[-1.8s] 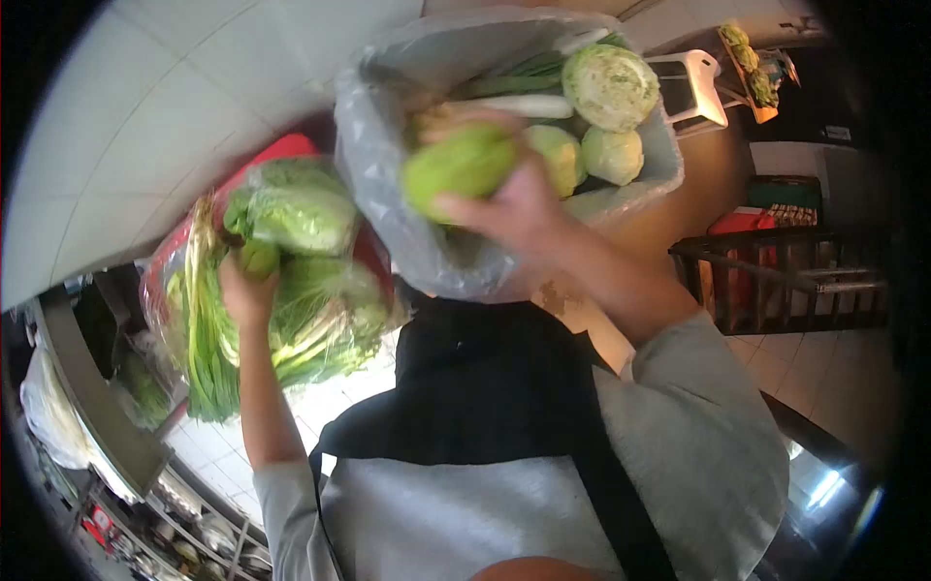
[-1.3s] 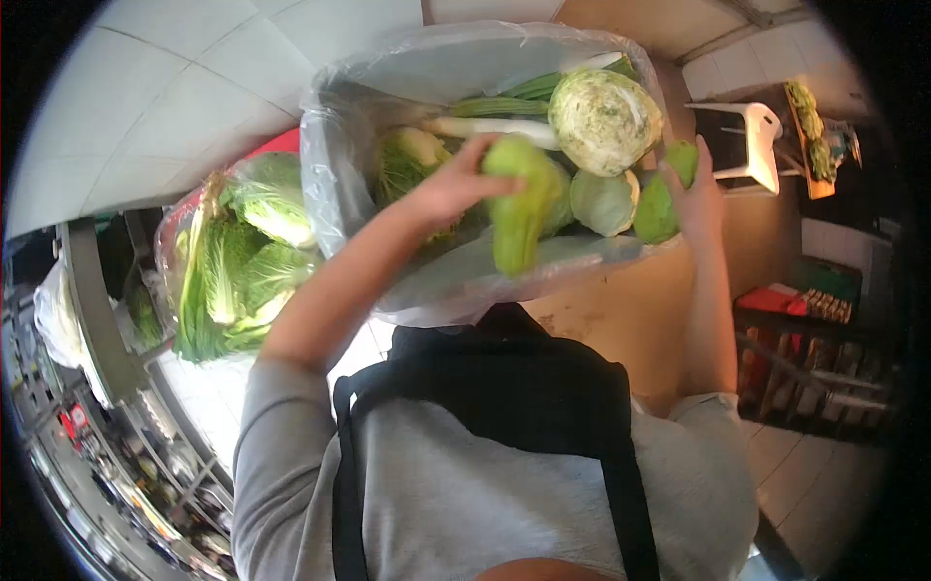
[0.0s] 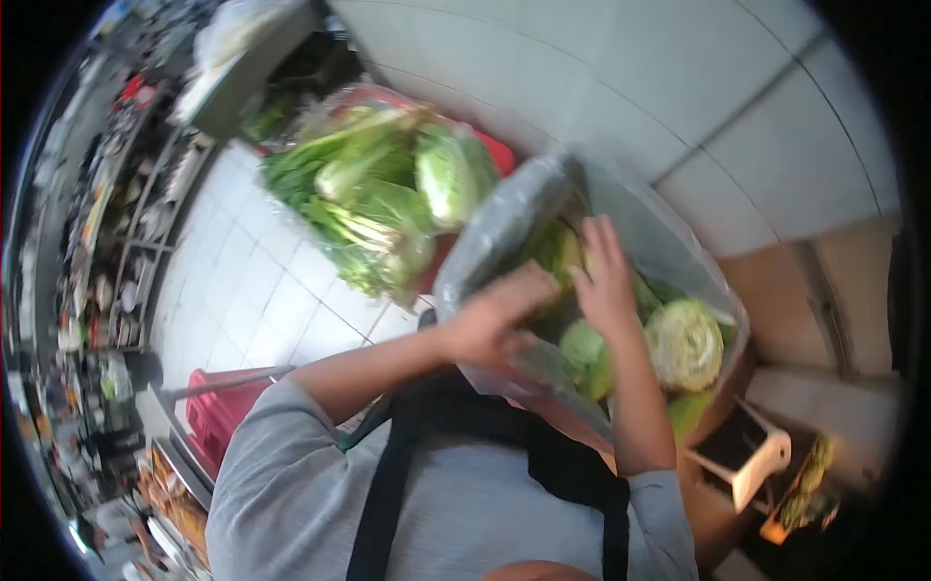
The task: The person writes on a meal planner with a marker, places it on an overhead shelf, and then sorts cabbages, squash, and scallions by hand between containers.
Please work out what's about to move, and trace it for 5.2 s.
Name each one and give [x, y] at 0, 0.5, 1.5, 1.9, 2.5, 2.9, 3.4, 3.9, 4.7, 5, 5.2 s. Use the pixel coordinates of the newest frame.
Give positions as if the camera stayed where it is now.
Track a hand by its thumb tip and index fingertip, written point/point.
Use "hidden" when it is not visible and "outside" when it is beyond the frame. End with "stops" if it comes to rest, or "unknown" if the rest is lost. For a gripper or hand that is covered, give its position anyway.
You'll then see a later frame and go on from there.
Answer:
leafy green napa cabbage: [364, 163] [364, 163] [371, 171] [359, 122] [451, 94] [589, 277] [584, 305] [546, 289] stops
large dark-leafed napa cabbage: [390, 211] [390, 211] [390, 211] [390, 211] [390, 211] [390, 211] [390, 211] [390, 211] [387, 209] [370, 194] [357, 174]
left hand: [523, 334]/[546, 288] [366, 203]/[371, 113] [333, 165]/[330, 170] [327, 132]/[325, 106] [405, 60]/[417, 38] [601, 192]/[614, 193] [568, 305]/[591, 261] [360, 168]/[360, 158] [387, 181]/[393, 204] [377, 171]/[379, 192] [369, 159]/[371, 168]
right hand: [584, 268]/[600, 222] [366, 148]/[389, 102] [406, 138]/[406, 159] [400, 121]/[382, 115] [574, 57]/[545, 46] [627, 311]/[651, 270] [601, 301]/[605, 272] [444, 202]/[446, 181] [405, 202]/[420, 224] [397, 183]/[412, 201] [393, 171]/[403, 179]

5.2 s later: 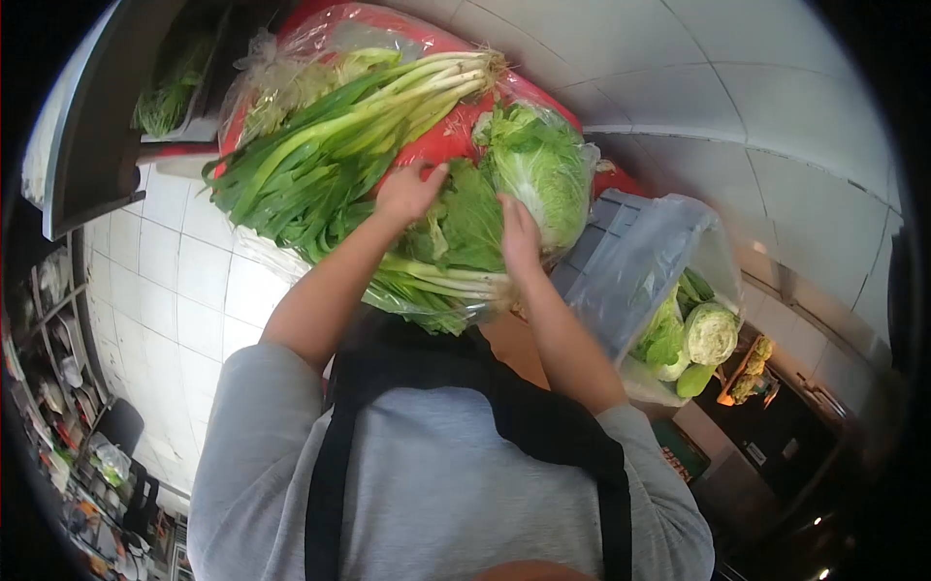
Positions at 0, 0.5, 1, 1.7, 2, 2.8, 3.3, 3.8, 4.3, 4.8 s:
large dark-leafed napa cabbage: [465, 218] [477, 224] [490, 215] [490, 251] [490, 251] [465, 252] [418, 199] [452, 144] [754, 338] [733, 371]
small bunch of thick scallions: [444, 277] [444, 277] [444, 277] [445, 263] [395, 160] [408, 196] hidden hidden hidden hidden
left hand: [456, 173]/[440, 172] [478, 265]/[476, 204] [476, 222]/[458, 176] [435, 275]/[465, 251] [412, 187]/[404, 140] [456, 269]/[415, 255] [357, 216]/[353, 198] [446, 213]/[380, 133] [723, 390]/[793, 314] [678, 412]/[694, 398]
right hand: [511, 203]/[505, 198] [514, 230]/[515, 241] [531, 278]/[527, 262] [508, 281]/[523, 249] [515, 270]/[536, 252] [523, 241]/[500, 246] [511, 193]/[488, 187] [567, 161]/[518, 135] [749, 295]/[732, 214] [720, 371]/[748, 342]

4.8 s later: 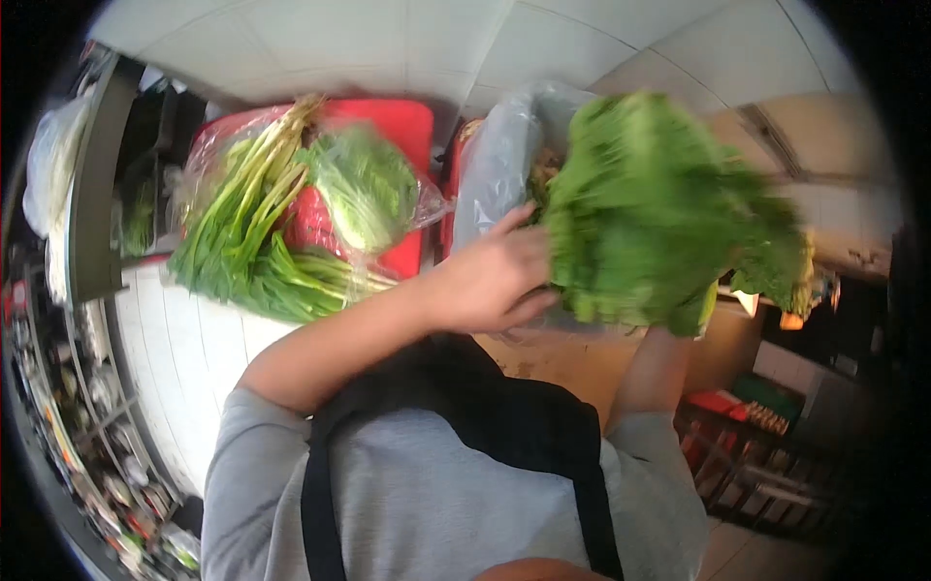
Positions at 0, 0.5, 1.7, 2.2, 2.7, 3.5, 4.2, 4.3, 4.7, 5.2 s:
large dark-leafed napa cabbage: [655, 218] [532, 220] [546, 208] stops
green and white napa cabbage: [364, 186] [364, 186] [381, 154] [363, 170] [306, 197] [282, 205] [316, 204] [319, 207] [315, 213] [319, 220]
clear plastic bag: [381, 189] [381, 189] [400, 155] [396, 183] [331, 174] [315, 159] [355, 129] [349, 124] [355, 129] [357, 118]
left hand: [539, 299]/[557, 269] [297, 333]/[297, 338] [291, 273]/[303, 268] [325, 127]/[316, 126] [261, 209]/[260, 206] [295, 214]/[270, 191] [311, 170]/[311, 150] [334, 159]/[345, 144] [347, 161]/[355, 156] [355, 141]/[363, 134]
right hand: [620, 223]/[643, 164] [533, 198]/[511, 152] [415, 120]/[407, 128] [412, 173]/[407, 174] [363, 151]/[376, 147] [306, 172]/[305, 163] [376, 128]/[389, 121] [380, 156]/[391, 149] [358, 212]/[350, 221] [355, 206]/[348, 214]

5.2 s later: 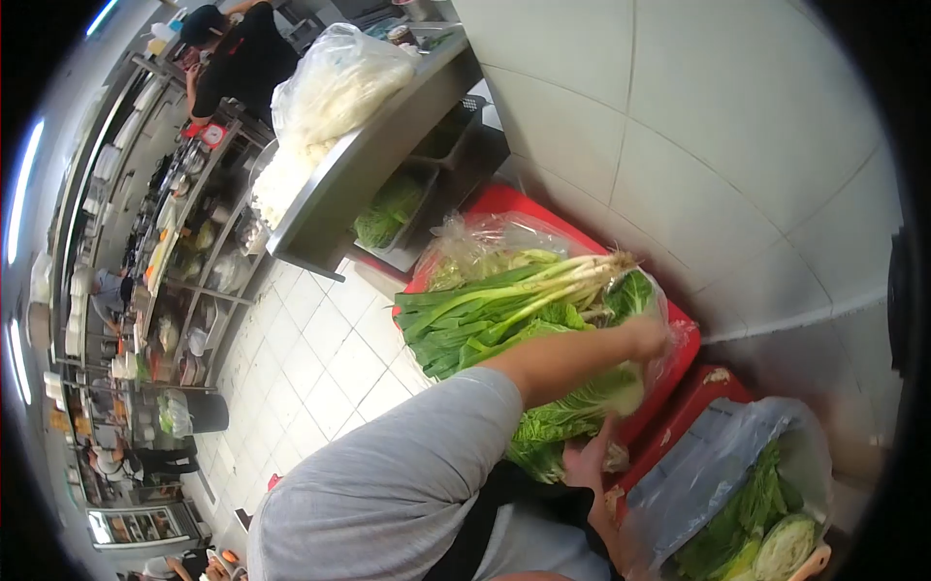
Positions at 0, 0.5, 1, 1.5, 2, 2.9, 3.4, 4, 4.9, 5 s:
green and white napa cabbage: [582, 407] [587, 399] [587, 395] [579, 397] [547, 383] [760, 549] [759, 541] [742, 543] stops
scallions in a clear bag: [539, 431] [539, 431] [539, 431] [539, 431] [539, 431] [539, 431] [539, 431] [535, 409] [563, 361] [568, 369]
clear plastic bag: [655, 320] [658, 325] [661, 323] [639, 346] stops
left hand: [652, 356]/[658, 351] [636, 342]/[641, 335] [637, 352]/[642, 350] [637, 386]/[625, 356] [571, 413]/[577, 337] outside/[758, 559] [584, 531]/[586, 515] [525, 409]/[530, 403] [549, 429]/[578, 401] [569, 418]/[575, 388]
right hand: [615, 415]/[598, 407] [616, 416]/[601, 406] [611, 413]/[600, 400] [625, 415]/[606, 399] [610, 396]/[583, 376] [759, 573]/[784, 557] [757, 578]/[790, 563] [618, 435]/[628, 428] outside outside

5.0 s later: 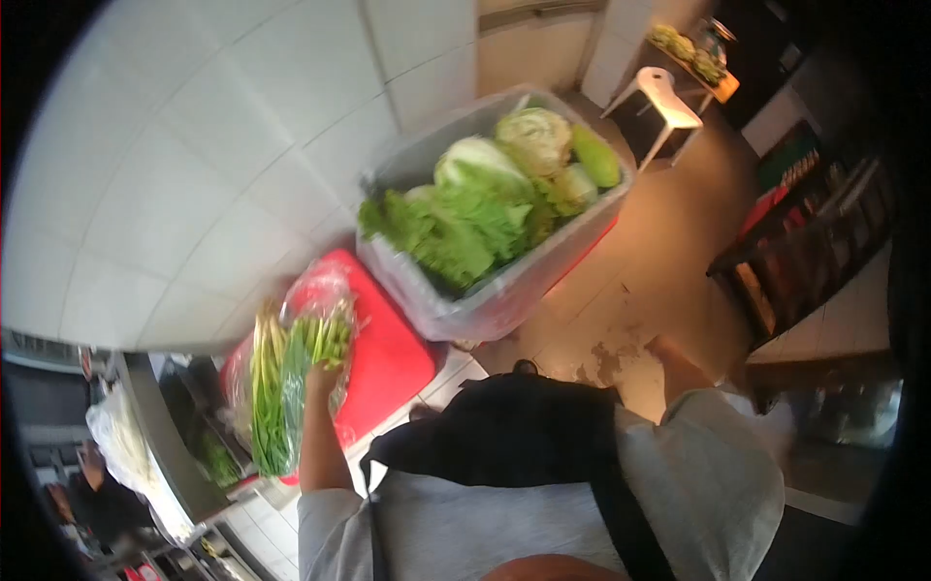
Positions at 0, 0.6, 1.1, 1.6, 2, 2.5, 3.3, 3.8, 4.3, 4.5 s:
scallions in a clear bag: [313, 360] [767, 177] stops
smaller pale napa cabbage: hidden [678, 48] [678, 48] [678, 48] [678, 48] [678, 48] [676, 47] [676, 53] [680, 57] [693, 66]
larger pale napa cabbage: hidden [660, 36] [660, 36] [660, 36] [660, 36] [660, 36] [660, 36] [660, 36] [670, 38] [683, 39]
left hand: [345, 366]/[329, 357] [410, 121]/[399, 102] [707, 102]/[698, 81] [695, 74]/[684, 63] [708, 52]/[695, 51] [703, 60]/[689, 59] [685, 50]/[682, 61] [681, 50]/[676, 57] [683, 54]/[678, 58] [698, 61]/[691, 67]
right hand: [634, 348]/[638, 340] [662, 365]/[660, 367] [724, 293]/[723, 297] [728, 231]/[727, 233] [757, 163]/[755, 171] [718, 72]/[712, 79] [678, 37]/[676, 41] [661, 27]/[663, 33] [674, 32]/[671, 38] [690, 34]/[685, 39]

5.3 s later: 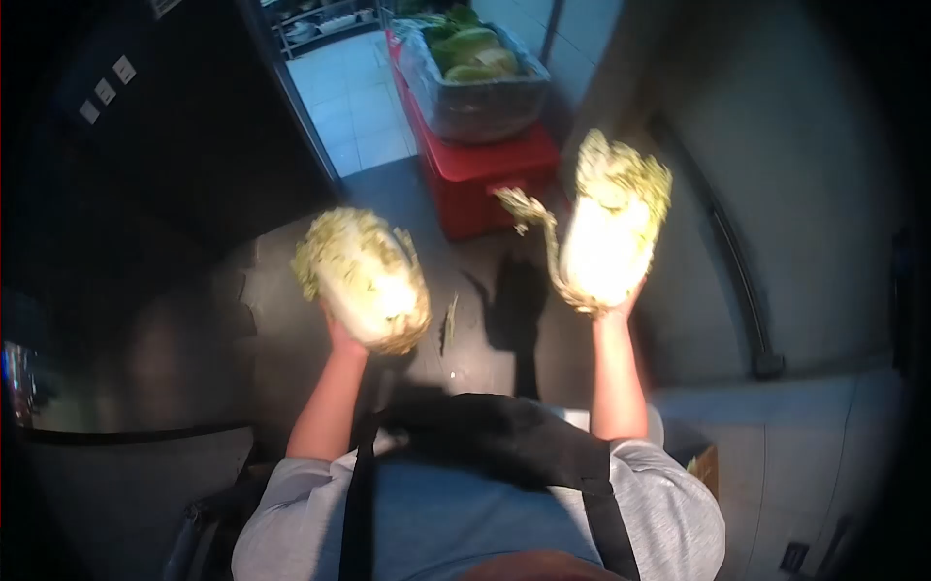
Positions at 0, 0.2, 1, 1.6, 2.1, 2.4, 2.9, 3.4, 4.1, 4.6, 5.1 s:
scallions in a clear bag: hidden [310, 248] [310, 248] [310, 248] [310, 248] [310, 248] [175, 487] [245, 371] stops
smaller pale napa cabbage: [364, 280] [263, 333] [268, 360] [271, 353] [338, 336] [349, 342] [326, 421] stops
larger pale napa cabbage: [611, 225] [600, 246] [600, 254] [472, 342] [412, 408] [344, 448] outside [346, 420] [274, 346] [262, 327] [292, 330]
pale outer cabbage leaves: hidden hidden hidden hidden hidden hidden hidden hidden [411, 388] [420, 384] [447, 378]
left hand: [324, 289]/[351, 263] [229, 347]/[248, 320] [234, 406]/[249, 370] [222, 411]/[255, 368] [264, 337]/[308, 340] [266, 349]/[298, 350] [130, 541]/[114, 484] [247, 443]/[319, 351] [233, 340]/[243, 280] [205, 331]/[223, 272] [254, 306]/[290, 269]
right hand: [640, 257]/[625, 235] [626, 277]/[610, 249] [605, 314]/[585, 279] [508, 433]/[516, 364] [422, 486]/[429, 427] [348, 539]/[363, 469] unknown

